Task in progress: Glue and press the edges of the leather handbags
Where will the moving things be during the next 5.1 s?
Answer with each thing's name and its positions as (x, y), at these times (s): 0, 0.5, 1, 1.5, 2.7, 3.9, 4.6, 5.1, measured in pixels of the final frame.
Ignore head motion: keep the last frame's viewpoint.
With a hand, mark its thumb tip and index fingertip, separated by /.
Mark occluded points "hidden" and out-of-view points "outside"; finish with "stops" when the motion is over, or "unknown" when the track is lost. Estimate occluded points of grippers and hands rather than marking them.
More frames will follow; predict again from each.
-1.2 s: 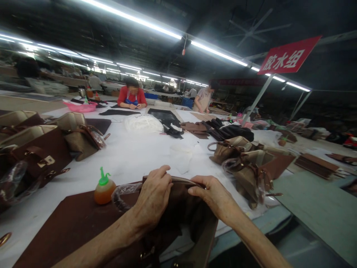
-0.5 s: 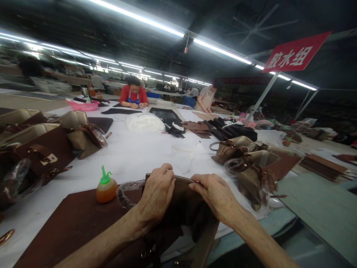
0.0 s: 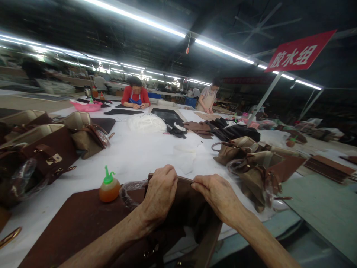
brown leather handbag: (185, 222) (188, 221) (188, 227) (183, 226) (184, 232) outside (214, 210) (167, 223)
left hand: (174, 178)/(176, 185) (171, 180)/(175, 180) (172, 181)/(178, 179) (160, 186)/(162, 179) (163, 188)/(165, 189) (184, 188)/(183, 191) (180, 218)/(186, 201) (153, 178)/(167, 173)
right hand: (195, 185)/(203, 197) (196, 186)/(204, 198) (182, 182)/(185, 191) (186, 184)/(191, 195) (171, 186)/(174, 196) (182, 204)/(178, 193) (250, 194)/(244, 181) unknown

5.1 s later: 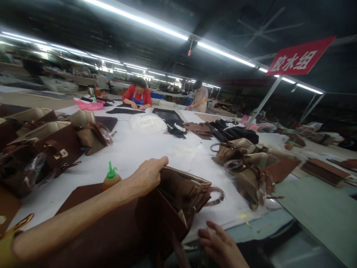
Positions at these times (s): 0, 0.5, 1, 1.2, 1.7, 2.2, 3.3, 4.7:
brown leather handbag: (165, 212) (163, 223) (170, 213) (168, 212) (174, 209) (175, 210) (171, 212) (178, 203)
left hand: (154, 172)/(166, 169) (164, 184)/(184, 178) (186, 183)/(189, 188) (186, 183)/(185, 188) (184, 184)/(191, 188) (184, 184)/(201, 187) (188, 185)/(186, 191) (183, 169)/(182, 174)

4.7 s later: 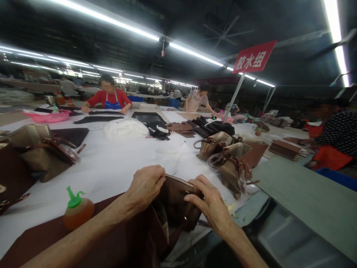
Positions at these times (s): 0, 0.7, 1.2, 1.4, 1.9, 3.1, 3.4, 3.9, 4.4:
left hand: (162, 177)/(162, 183) (162, 179)/(162, 184) (162, 179)/(162, 184) (161, 178)/(162, 183) (162, 177)/(162, 181) (148, 185)/(158, 184) (153, 183)/(158, 184) (153, 180)/(156, 185) (153, 179)/(156, 184)
right hand: (187, 193)/(186, 189) (188, 186)/(189, 195) (188, 186)/(189, 197) (187, 185)/(188, 194) (177, 180)/(180, 188) (183, 182)/(185, 192) (181, 181)/(181, 183) (174, 179)/(177, 183) (165, 178)/(164, 180)

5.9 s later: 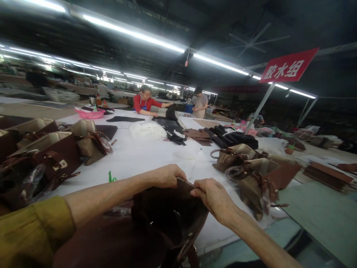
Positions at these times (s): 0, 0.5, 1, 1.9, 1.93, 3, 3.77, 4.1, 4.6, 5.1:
brown leather handbag: (165, 225) (171, 226) (169, 225) (170, 223) (170, 223) (166, 220) (182, 226) (183, 224) stops
left hand: (173, 187)/(185, 190) (184, 184)/(183, 187) (176, 190)/(180, 188) (186, 182)/(185, 186) (187, 182)/(186, 186) (174, 181)/(175, 187) (175, 186)/(177, 186) (185, 183)/(183, 188) (190, 184)/(186, 188) (190, 182)/(183, 188)
right hand: (196, 193)/(201, 201) (196, 191)/(198, 188) (194, 183)/(196, 191) (190, 182)/(195, 191) (190, 182)/(194, 191) (181, 177)/(182, 182) (204, 184)/(208, 192) (205, 183)/(209, 192) (203, 182)/(206, 191) (196, 183)/(196, 189)

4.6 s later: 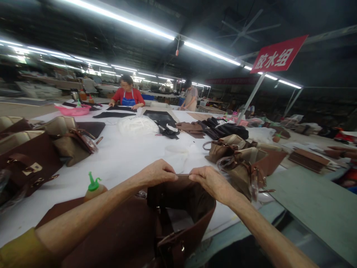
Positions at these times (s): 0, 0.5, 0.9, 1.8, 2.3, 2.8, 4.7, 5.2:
left hand: (177, 179)/(174, 184) (178, 177)/(170, 184) (158, 172)/(155, 182) (159, 180)/(159, 185) (157, 181)/(158, 186) (155, 185)/(159, 186) unknown
right hand: (192, 176)/(195, 185) (184, 177)/(185, 184) (179, 177)/(183, 186) (165, 181)/(168, 189) (162, 179)/(167, 188) (160, 180)/(165, 188) outside (246, 171)/(246, 171)

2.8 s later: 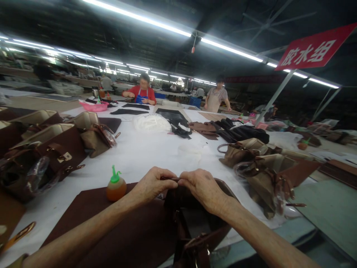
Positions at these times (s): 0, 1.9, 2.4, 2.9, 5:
brown leather handbag: (269, 183) (269, 183) (271, 184) (278, 207) (190, 210)
right hand: (180, 180)/(186, 190) outside (271, 180)/(270, 180) (329, 218)/(331, 232) (189, 191)/(184, 196)

